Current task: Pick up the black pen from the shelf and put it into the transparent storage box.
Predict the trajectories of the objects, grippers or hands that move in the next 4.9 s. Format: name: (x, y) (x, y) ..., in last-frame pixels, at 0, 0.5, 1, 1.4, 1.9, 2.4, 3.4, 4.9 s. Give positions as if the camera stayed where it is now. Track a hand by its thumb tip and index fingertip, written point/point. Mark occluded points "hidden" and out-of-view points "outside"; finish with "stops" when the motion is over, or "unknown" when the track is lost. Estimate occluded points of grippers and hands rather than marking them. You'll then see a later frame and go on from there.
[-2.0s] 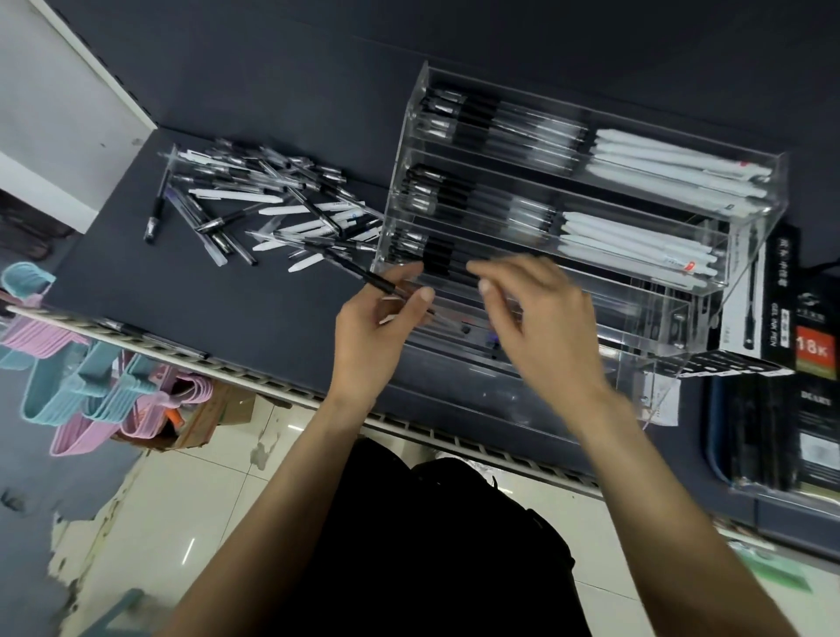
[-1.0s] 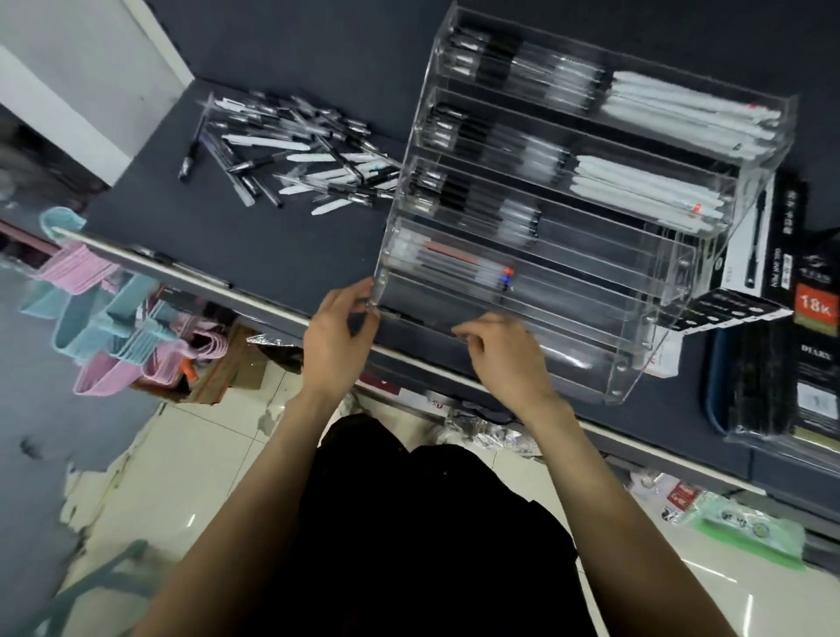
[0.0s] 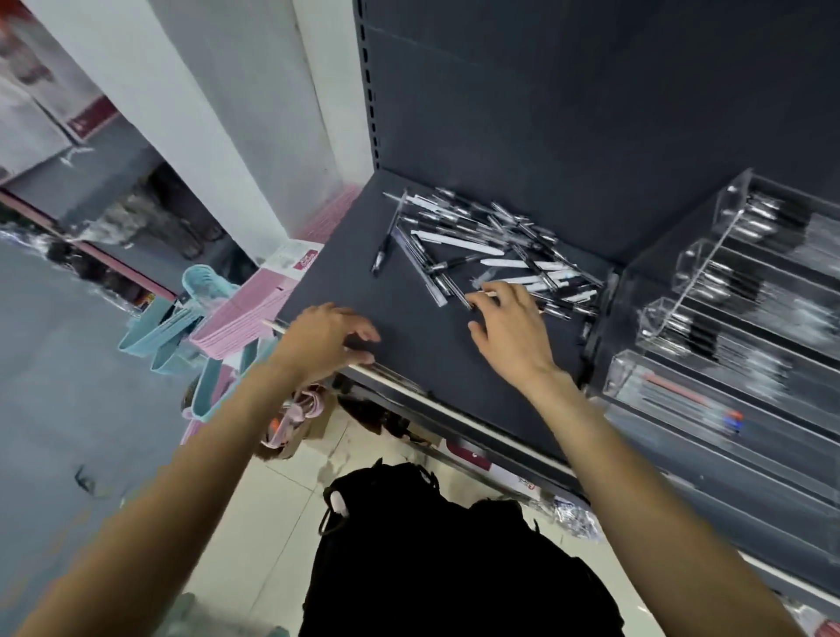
black gel pen: (387, 377) (391, 321) (396, 264) (432, 283) (421, 301) (442, 306) (475, 404) (494, 391)
clear pen with blue end: (420, 268) (420, 268) (440, 287) (463, 306) (436, 327) (455, 328) (476, 360) (523, 389)
black gel pen: (446, 278) (446, 278) (447, 277) (459, 282) (437, 291) (461, 302) (486, 397) (501, 382)
black gel pen: hidden hidden hidden hidden hidden (472, 342) (510, 412) (512, 387)
left hand: (371, 355)/(374, 337) (375, 324)/(379, 318) (389, 288)/(390, 281) (450, 302)/(463, 293) (440, 321)/(459, 312) (466, 324)/(481, 315) (515, 422)/(527, 389) (517, 389)/(527, 358)
right hand: (476, 320)/(470, 294) (432, 285)/(454, 262) (457, 305)/(476, 284) (456, 325)/(472, 313) (445, 340)/(447, 325) (504, 319)/(501, 315) (462, 299)/(449, 295) (471, 325)/(460, 318)

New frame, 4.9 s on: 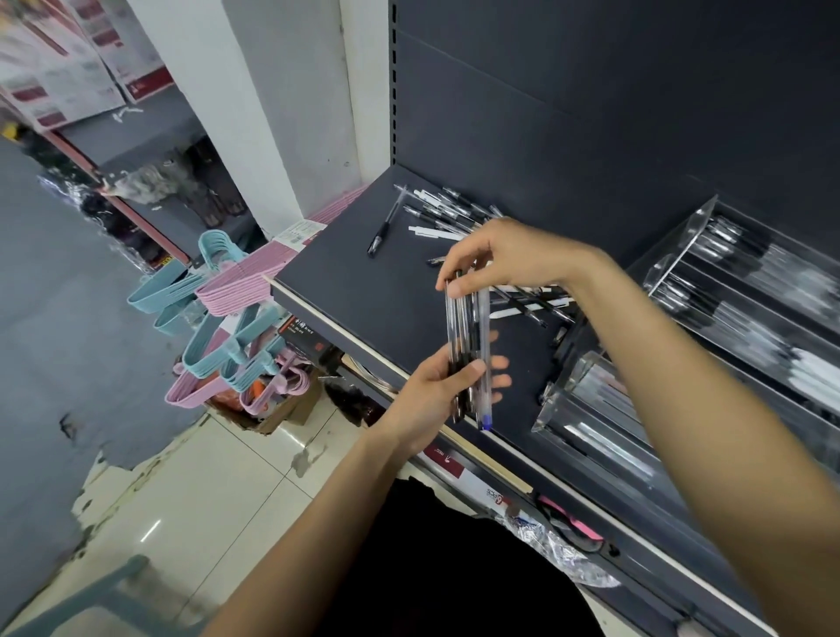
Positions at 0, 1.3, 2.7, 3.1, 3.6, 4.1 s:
black gel pen: (455, 355) (496, 319) (584, 469) (557, 459) (575, 454) (506, 452)
clear pen with blue end: (484, 361) (481, 319) (691, 444) (627, 401) (636, 404) (636, 404)
black gel pen: (465, 352) (497, 315) (584, 457) (557, 446) (582, 446) (609, 453)
black gel pen: (474, 357) (501, 323) (595, 469) (565, 458) (584, 455) (513, 449)
left hand: (479, 362)/(493, 335) (506, 310)/(521, 303) (617, 452)/(627, 425) (574, 438)/(587, 423) (594, 436)/(613, 409) (521, 435)/(542, 427)
right hand: (444, 292)/(436, 287) (519, 370)/(528, 366) (748, 473)/(748, 468) (672, 433)/(678, 430) (630, 491)/(628, 476) (655, 485)/(648, 473)

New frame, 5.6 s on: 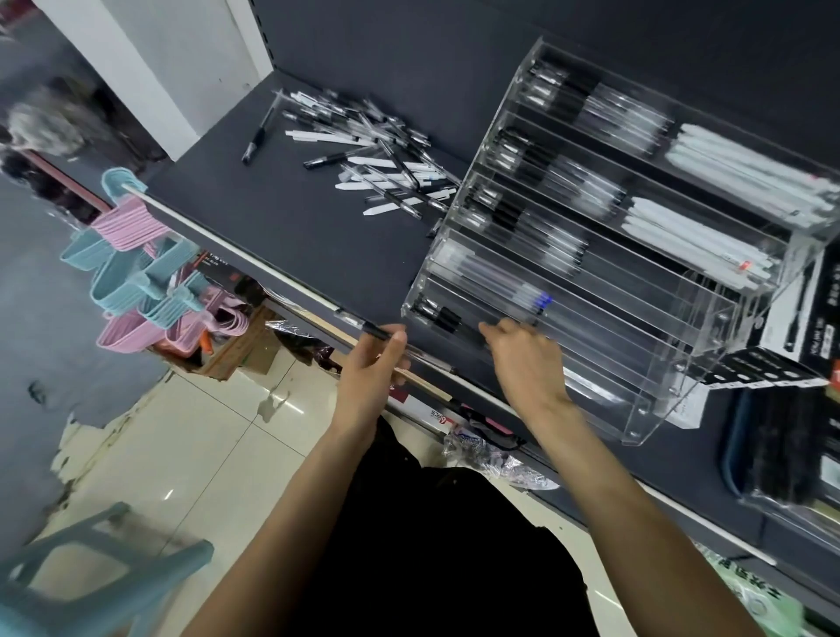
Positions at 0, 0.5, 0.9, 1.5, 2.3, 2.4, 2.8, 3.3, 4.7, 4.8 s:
black gel pen: (391, 339) (489, 325) (478, 334) (475, 335) hidden hidden hidden hidden hidden hidden
black gel pen: (261, 129) (261, 129) (261, 129) (261, 129) (261, 129) (261, 129) (265, 137) (285, 159) (344, 212) (349, 223)
black gel pen: hidden hidden hidden hidden hidden hidden hidden (329, 143) (314, 175) (323, 183)
black gel pen: hidden hidden hidden hidden hidden hidden hidden (317, 173) (329, 190) (338, 201)
left hand: (399, 329)/(408, 326) (477, 330)/(470, 327) (448, 331)/(444, 319) (453, 336)/(448, 315) (248, 144)/(239, 129) (263, 140)/(249, 115) (262, 160)/(259, 139) (280, 168)/(291, 152) (308, 169)/(350, 193) (327, 187)/(361, 193)
right hand: (504, 335)/(482, 314) (525, 370)/(525, 359) (535, 374)/(528, 368) (515, 351)/(512, 343) (373, 209)/(382, 179) (381, 206)/(399, 175) (406, 206)/(408, 184) (310, 167)/(316, 167) (372, 198)/(364, 194) (367, 208)/(364, 201)

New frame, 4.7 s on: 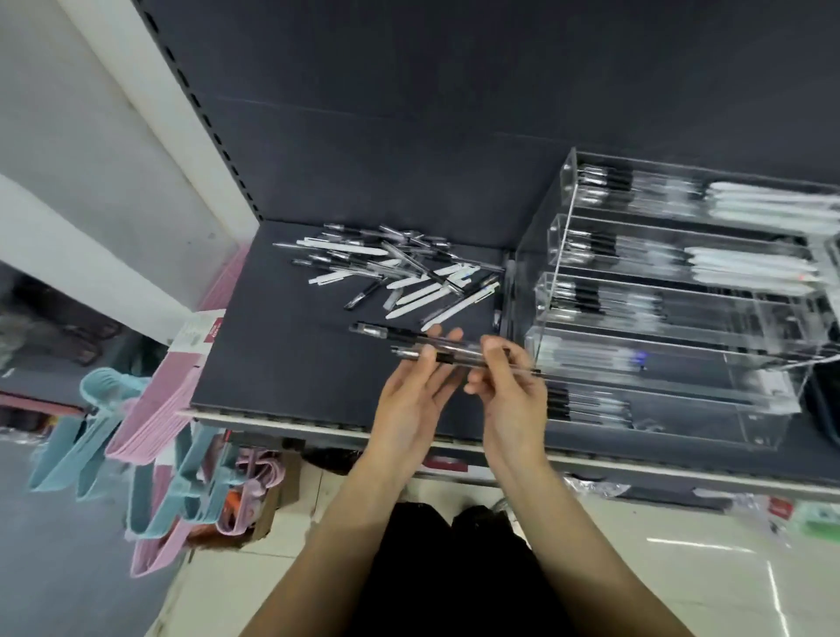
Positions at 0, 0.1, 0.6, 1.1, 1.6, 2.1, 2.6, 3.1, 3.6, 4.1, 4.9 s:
black gel pen: (466, 364) (474, 371) (668, 402) (606, 404) (589, 402) hidden hidden hidden hidden hidden hidden
black gel pen: (420, 339) (432, 343) (485, 396) (529, 438) (536, 433) (548, 435) (606, 406) (570, 394) (614, 405) hidden hidden
black gel pen: (440, 347) (451, 353) (516, 409) (553, 446) (565, 452) (574, 456) (575, 465) (565, 470) (603, 420) (587, 404) (583, 403)
left hand: (429, 341)/(443, 335) (439, 346)/(455, 331) (499, 388)/(508, 371) (541, 425)/(540, 412) (553, 429)/(549, 407) (561, 432)/(560, 413) (563, 440)/(557, 421) (553, 445)/(528, 438) (579, 413)/(547, 405) (554, 412)/(562, 404) (547, 429)/(551, 414)
right hand: (488, 340)/(482, 340) (491, 353)/(487, 348) (686, 412)/(696, 401) (645, 403)/(657, 404) (625, 404)/(630, 405) (640, 415)/(634, 408) (648, 428)/(644, 423) (614, 410)/(615, 412) (654, 442)/(645, 430) (619, 416)/(617, 406) (630, 412)/(625, 410)

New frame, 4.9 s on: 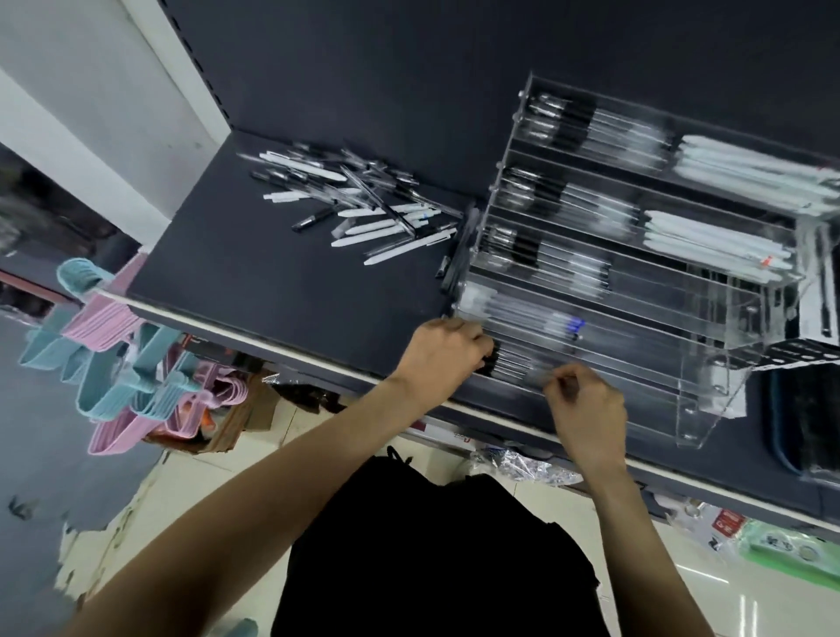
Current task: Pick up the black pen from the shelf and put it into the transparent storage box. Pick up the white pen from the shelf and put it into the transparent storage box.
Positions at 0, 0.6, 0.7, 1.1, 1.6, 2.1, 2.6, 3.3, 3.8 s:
white pen: (409, 246) (409, 246) (409, 246) (409, 246) (393, 262) (410, 230) (347, 225) (306, 248) (252, 272)
white pen: (378, 232) (378, 232) (378, 232) (378, 232) (385, 244) (380, 230) (313, 244) (262, 269) (216, 272)
black gel pen: hidden hidden hidden hidden hidden (429, 214) (350, 222) (300, 273) (294, 188)
black gel pen: hidden hidden hidden hidden hidden hidden (330, 240) (283, 261) (233, 266)
left hand: (469, 385)/(473, 369) (301, 216)/(302, 192) (302, 212)/(313, 182) (329, 233)/(323, 212) (380, 260)/(375, 234) (373, 252)/(375, 253) (328, 264)/(347, 267) (275, 289)/(300, 287) (251, 270)/(274, 257)
right hand: (555, 381)/(552, 380) (392, 269)/(386, 243) (402, 256)/(389, 213) (419, 246)/(405, 214) (418, 244)/(409, 225) (408, 267)/(413, 258) (334, 279)/(344, 266) (287, 212)/(298, 226) (311, 166)/(306, 163)

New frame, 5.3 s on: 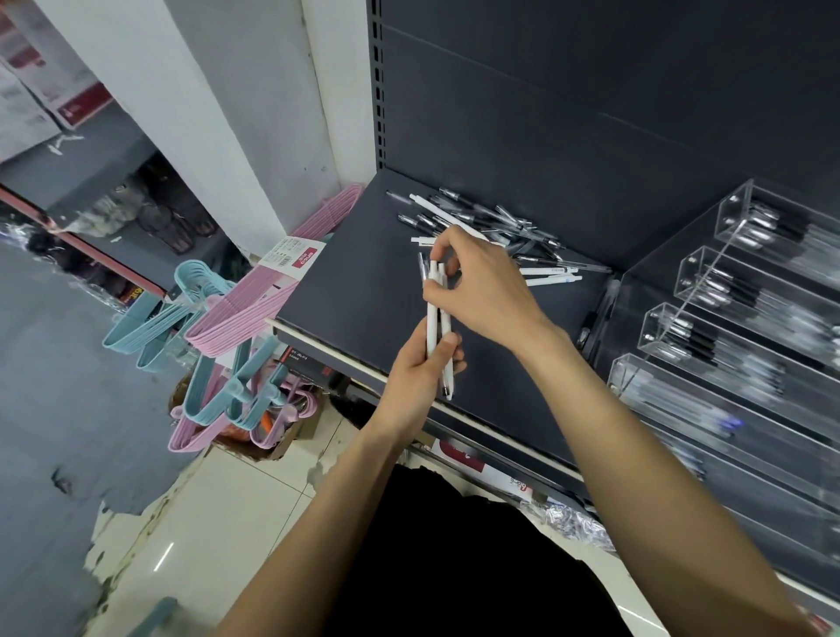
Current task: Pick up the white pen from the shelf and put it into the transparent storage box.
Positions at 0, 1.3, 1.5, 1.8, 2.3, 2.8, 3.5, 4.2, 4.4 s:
white pen: (446, 328) (567, 321) (648, 361) (792, 432) outside outside outside outside hidden
white pen: (432, 322) (537, 319) (605, 346) (717, 409) outside outside outside outside outside
black gel pen: hidden (517, 324) (585, 354) (704, 423) outside (835, 411) (833, 411) outside outside
black gel pen: hidden (527, 326) (595, 354) (713, 419) outside outside outside outside outside
left hand: (450, 331)/(463, 324) (539, 331)/(551, 313) (608, 363)/(613, 361) (750, 430)/(742, 430) outside outside outside outside outside
right hand: (422, 280)/(435, 258) (563, 357)/(576, 354) (623, 390)/(641, 385) (757, 459)/(784, 462) outside outside outside outside outside

